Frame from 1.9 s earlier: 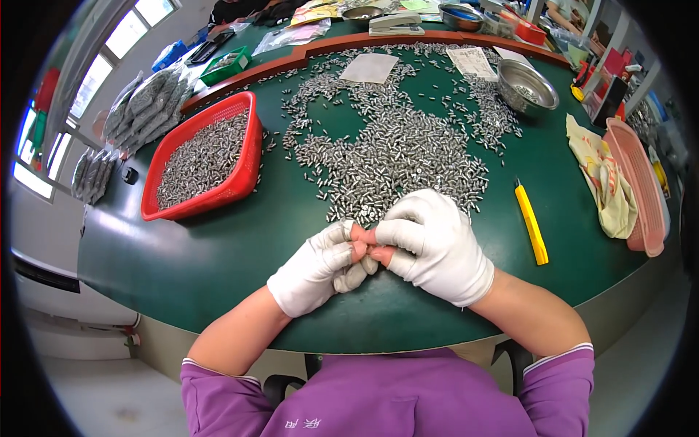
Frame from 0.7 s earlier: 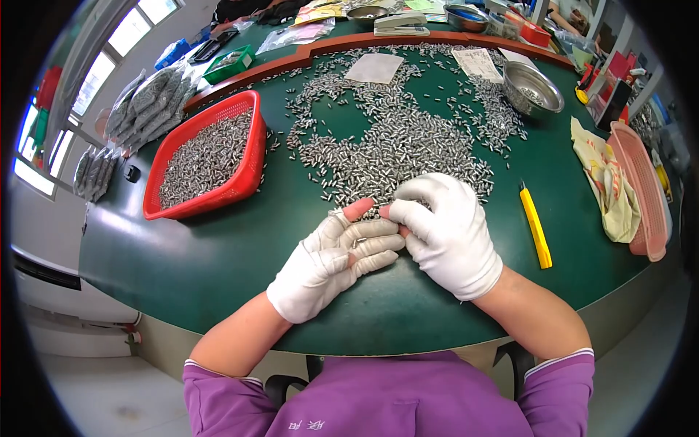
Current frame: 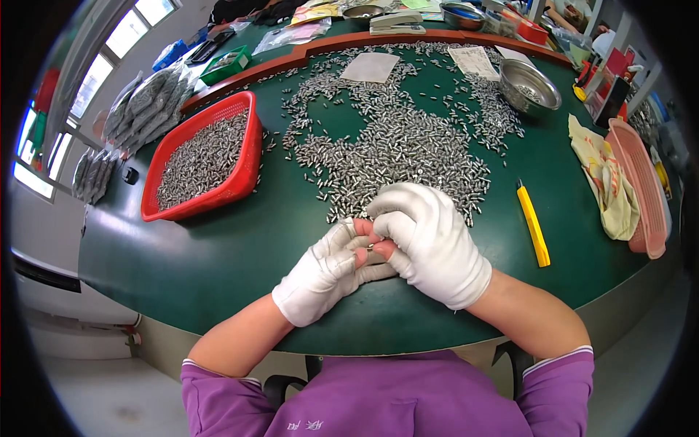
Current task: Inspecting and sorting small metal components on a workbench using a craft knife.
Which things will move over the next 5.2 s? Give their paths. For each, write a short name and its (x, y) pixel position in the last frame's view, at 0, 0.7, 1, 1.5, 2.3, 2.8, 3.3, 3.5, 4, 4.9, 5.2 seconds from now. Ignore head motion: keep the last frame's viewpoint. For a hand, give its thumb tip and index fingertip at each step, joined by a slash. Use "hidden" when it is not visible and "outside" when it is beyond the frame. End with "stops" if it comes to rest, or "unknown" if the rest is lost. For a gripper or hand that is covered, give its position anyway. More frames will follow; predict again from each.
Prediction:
left hand: (367, 252)/(378, 224) (355, 238)/(372, 239) (355, 237)/(369, 240) (353, 245)/(364, 245) (356, 239)/(367, 244) (357, 246)/(368, 242) (365, 245)/(373, 252) (360, 243)/(372, 251) (357, 244)/(368, 237) (370, 245)/(367, 250) (356, 235)/(354, 248)
right hand: (380, 250)/(380, 233) (381, 251)/(378, 231) (385, 246)/(384, 226) (384, 256)/(386, 237) (401, 226)/(397, 213) (394, 235)/(394, 225) (404, 222)/(402, 211) (405, 223)/(405, 216) (389, 241)/(389, 229) (381, 251)/(386, 236) (408, 216)/(413, 203)

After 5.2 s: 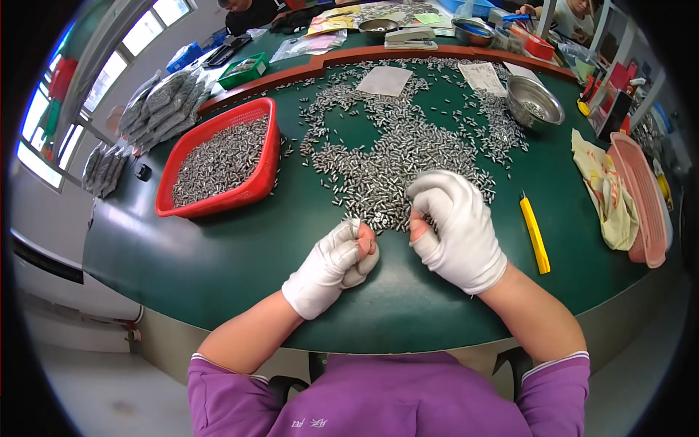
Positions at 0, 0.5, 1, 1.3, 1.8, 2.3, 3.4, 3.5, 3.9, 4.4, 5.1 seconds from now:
yellow craft knife: (535, 233) (537, 239) (546, 231) (484, 304) (422, 335) (418, 335) (533, 229) stops
left hand: (368, 237)/(365, 250) (369, 285)/(364, 281) (374, 292)/(376, 278) (386, 294)/(392, 286) (381, 326)/(376, 322) (380, 330)/(375, 327) (368, 229)/(369, 238) (365, 231)/(367, 240) (374, 238)/(382, 238) (390, 254)/(389, 250) (378, 240)/(389, 245)
right hand: (417, 221)/(421, 209) (526, 203)/(537, 193) (541, 246)/(546, 229) (474, 319)/(479, 278) (431, 374)/(423, 327) (429, 376)/(417, 328) (432, 242)/(432, 237) (425, 238)/(424, 235) (426, 237)/(423, 232) (401, 258)/(401, 245) (418, 234)/(416, 226)

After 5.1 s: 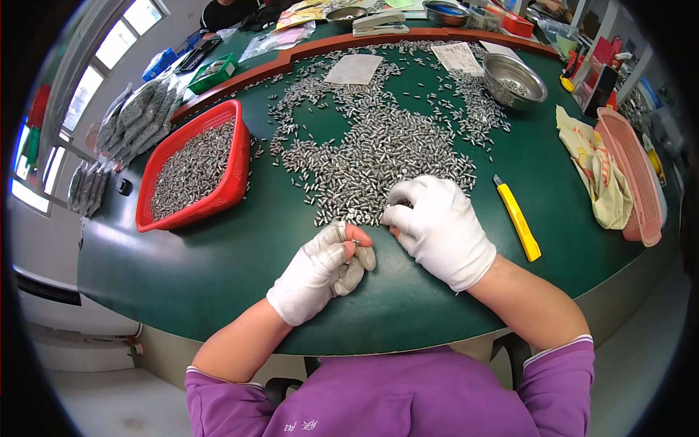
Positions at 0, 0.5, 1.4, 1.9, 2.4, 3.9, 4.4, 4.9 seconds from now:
yellow craft knife: (518, 220) (518, 220) (518, 220) (518, 220) (518, 220) (402, 326) stops
left hand: (353, 239)/(367, 242) (344, 235)/(363, 236) (359, 243)/(366, 247) (360, 244)/(368, 246) (362, 273)/(362, 269) (368, 308)/(361, 308) stops
right hand: (398, 227)/(394, 220) (398, 236)/(396, 227) (385, 247)/(381, 236) (392, 235)/(387, 225) (479, 187)/(489, 161) (420, 361)/(406, 317) stops

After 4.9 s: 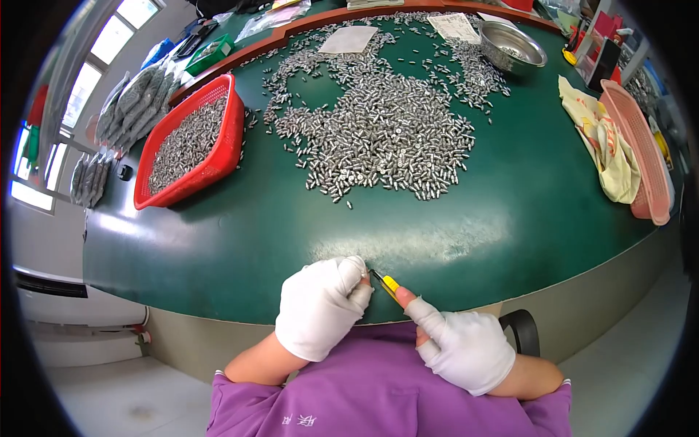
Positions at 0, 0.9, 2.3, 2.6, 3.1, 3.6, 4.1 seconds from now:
yellow craft knife: (395, 291) (393, 285) (533, 168) stops
left hand: (363, 278)/(358, 280) (364, 274)/(357, 276) (398, 259)/(398, 250) (400, 257)/(400, 249) (406, 258)/(403, 249) (398, 249)/(394, 241) (400, 255)/(397, 247)
right hand: (423, 335)/(404, 286) (428, 322)/(404, 276) (359, 111)/(363, 103) (364, 72)/(367, 68) (356, 80)/(354, 74) (370, 125)/(362, 120) (430, 69)/(435, 60)

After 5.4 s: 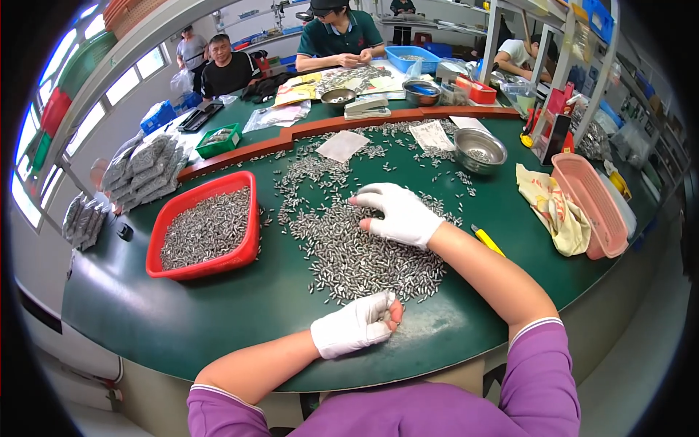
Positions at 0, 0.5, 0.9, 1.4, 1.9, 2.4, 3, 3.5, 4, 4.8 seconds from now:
left hand: (401, 326)/(396, 322) (395, 323)/(391, 317) (391, 315)/(388, 308) (386, 301)/(384, 303) (377, 292)/(380, 295) (382, 293)/(385, 295) (382, 291)/(383, 293) (375, 291)/(377, 293) (381, 296)/(384, 297) (377, 295)/(385, 291)
right hand: (362, 229)/(353, 207) (384, 278)/(369, 259) (391, 278)/(386, 268) (397, 281)/(397, 273) (394, 295)/(393, 286) (394, 298)/(390, 289) (633, 201)/(622, 165) (396, 293)/(390, 276) (391, 304)/(396, 291) (387, 302)/(393, 287)

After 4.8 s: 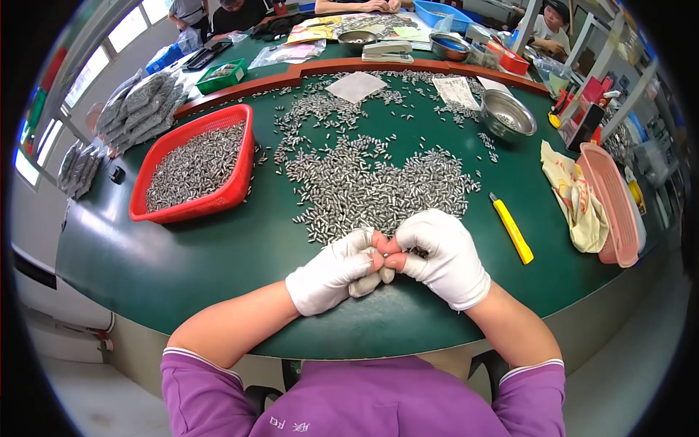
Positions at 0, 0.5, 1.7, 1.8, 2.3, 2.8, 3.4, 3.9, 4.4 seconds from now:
yellow craft knife: (512, 229) (512, 229) (523, 227) (524, 239) (427, 340) (383, 332) (380, 333) (424, 327) (436, 329)
left hand: (377, 255)/(386, 252) (373, 245)/(379, 246) (342, 313)/(339, 307) (343, 315)/(340, 308) (339, 319)/(340, 312) (340, 319)/(337, 316) (345, 322)/(341, 320) (329, 302)/(323, 298) (332, 288)/(336, 282)
right hand: (386, 265)/(396, 249) (391, 256)/(394, 243) (532, 245)/(541, 239) (536, 258)/(538, 253) (439, 360)/(444, 326) (414, 375)/(396, 332) (413, 373)/(391, 332) (430, 359)/(428, 315) (442, 357)/(443, 316)

